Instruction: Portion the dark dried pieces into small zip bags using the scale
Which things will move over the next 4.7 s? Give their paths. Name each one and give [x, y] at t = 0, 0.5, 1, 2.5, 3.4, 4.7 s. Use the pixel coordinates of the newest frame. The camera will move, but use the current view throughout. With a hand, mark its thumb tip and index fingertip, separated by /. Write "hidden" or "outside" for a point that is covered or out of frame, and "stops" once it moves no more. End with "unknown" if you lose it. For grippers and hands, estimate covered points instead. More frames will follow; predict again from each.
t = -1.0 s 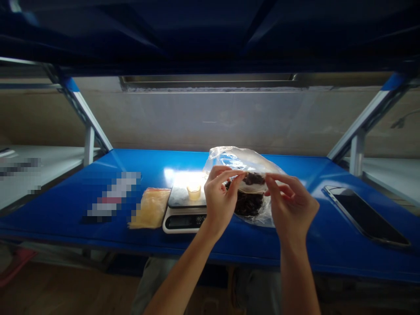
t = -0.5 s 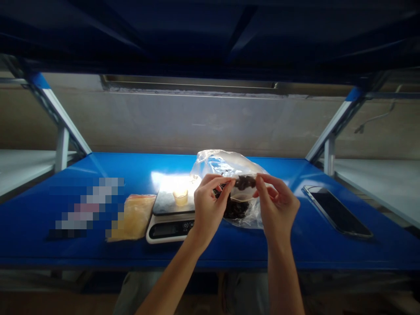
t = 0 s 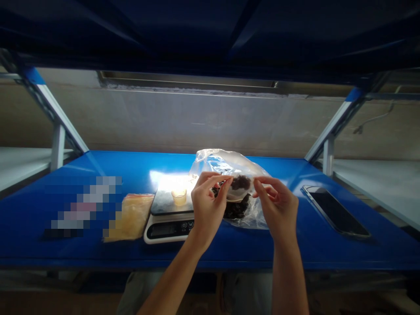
small clear zip bag: [239, 187] [237, 188] [242, 185] [241, 187] [248, 189] [238, 188]
portion of dark dried pieces: [240, 183] [239, 184] [243, 180] [242, 185] [248, 185] [238, 182]

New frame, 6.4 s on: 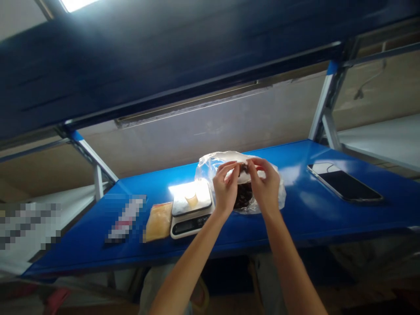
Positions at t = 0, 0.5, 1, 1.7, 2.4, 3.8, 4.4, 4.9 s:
small clear zip bag: [244, 172] [241, 168] [238, 167] [243, 167] [243, 167] [231, 159] stops
left hand: [235, 164]/[239, 164] [232, 158]/[235, 156] [232, 159]/[234, 159] [236, 163]/[235, 162] [237, 164]/[243, 159] [222, 157]/[225, 155] stops
right hand: [249, 161]/[246, 163] [249, 153]/[245, 156] [243, 160]/[240, 162] [253, 158]/[251, 158] [245, 168]/[245, 171] [248, 225]/[240, 222] [252, 222]/[239, 216] [247, 203]/[240, 198]

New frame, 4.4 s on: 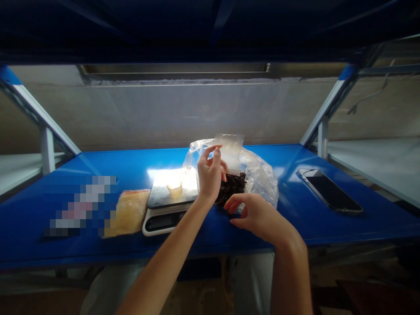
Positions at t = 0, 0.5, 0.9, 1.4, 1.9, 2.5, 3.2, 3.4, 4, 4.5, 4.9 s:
small clear zip bag: [229, 152] [228, 152] [229, 151] [247, 163] [214, 200] [183, 207] [186, 203] [181, 200] [180, 201] stops
left hand: [221, 146]/[224, 147] [220, 147]/[222, 146] [225, 150]/[221, 143] [238, 162]/[237, 149] [190, 189]/[195, 190] [162, 194]/[169, 198] [171, 195]/[174, 195] [170, 194]/[173, 196] [175, 196]/[176, 198] [180, 200]/[179, 200] [171, 194]/[170, 199]
right hand: [237, 220]/[225, 212] [236, 200]/[230, 194] [238, 186]/[237, 181] [247, 178]/[246, 174] [219, 189]/[220, 188] [200, 183]/[199, 188] [200, 184]/[195, 190] [192, 190]/[195, 191] [188, 195]/[190, 197] [186, 199]/[189, 201] [187, 198]/[186, 200]

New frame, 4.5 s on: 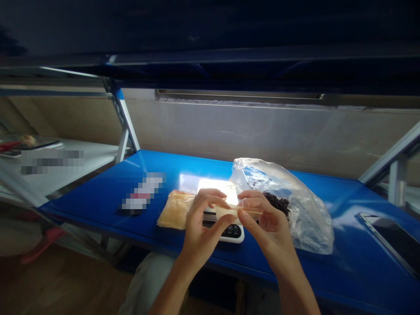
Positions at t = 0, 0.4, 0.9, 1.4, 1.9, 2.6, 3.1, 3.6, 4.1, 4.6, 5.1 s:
small clear zip bag: [230, 214] [228, 212] [230, 212] [227, 217] [224, 216] [228, 217] [231, 219] [230, 219] [230, 223] [210, 202] [180, 201]
left hand: [233, 211]/[229, 210] [222, 202]/[221, 207] [220, 204]/[224, 208] [223, 204]/[224, 206] [226, 208]/[228, 211] [227, 207]/[235, 208] [225, 207]/[233, 209] [234, 212]/[235, 209] [230, 208]/[227, 190] [208, 196]/[208, 190] [178, 193]/[176, 192]
right hand: [235, 211]/[238, 214] [237, 210]/[235, 211] [239, 207]/[238, 210] [235, 208]/[233, 211] [232, 208]/[232, 212] [236, 212]/[236, 212] [244, 202]/[235, 213] [245, 203]/[236, 212] [240, 202]/[237, 202] [255, 193]/[255, 188] [267, 193]/[269, 188]

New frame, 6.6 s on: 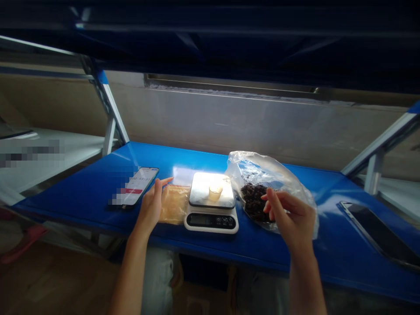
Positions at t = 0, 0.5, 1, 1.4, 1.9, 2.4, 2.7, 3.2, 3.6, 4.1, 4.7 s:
left hand: [159, 179]/[173, 179] [159, 177]/[173, 177] [168, 179]/[178, 179] [163, 176]/[173, 173] [166, 180]/[175, 176] [169, 183]/[179, 179] [171, 185]/[182, 182] [171, 188]/[180, 183] [160, 187]/[172, 182] [153, 186]/[168, 181] [153, 186]/[168, 182]
right hand: [266, 190]/[262, 202] [301, 188]/[281, 199] [240, 210]/[238, 220] [242, 209]/[239, 219] [237, 214]/[237, 220] [241, 216]/[238, 216] [240, 219]/[239, 218] [236, 222]/[234, 219] [232, 222]/[229, 216] [226, 227]/[223, 218] [224, 234]/[224, 225]

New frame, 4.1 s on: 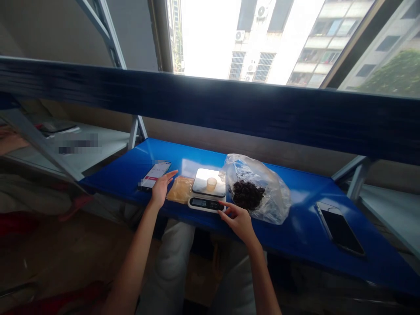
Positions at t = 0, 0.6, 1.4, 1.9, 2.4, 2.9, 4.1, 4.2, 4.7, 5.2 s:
pinch of dark dried pieces: hidden hidden hidden hidden hidden [254, 184] [256, 185] [253, 183] [220, 181] [215, 184]
left hand: [166, 176]/[177, 173] [166, 176]/[177, 174] [174, 179]/[182, 177] [174, 181]/[182, 178] [173, 180]/[179, 177] [172, 179]/[178, 176] [175, 181]/[183, 180] stops
right hand: [220, 211]/[218, 205] [217, 216]/[218, 210] [250, 191]/[256, 184] [248, 189]/[249, 185] [253, 183]/[253, 177] [250, 184]/[250, 180] [254, 185]/[254, 181] [251, 182]/[251, 179] [220, 182]/[219, 174] [214, 186]/[213, 173]

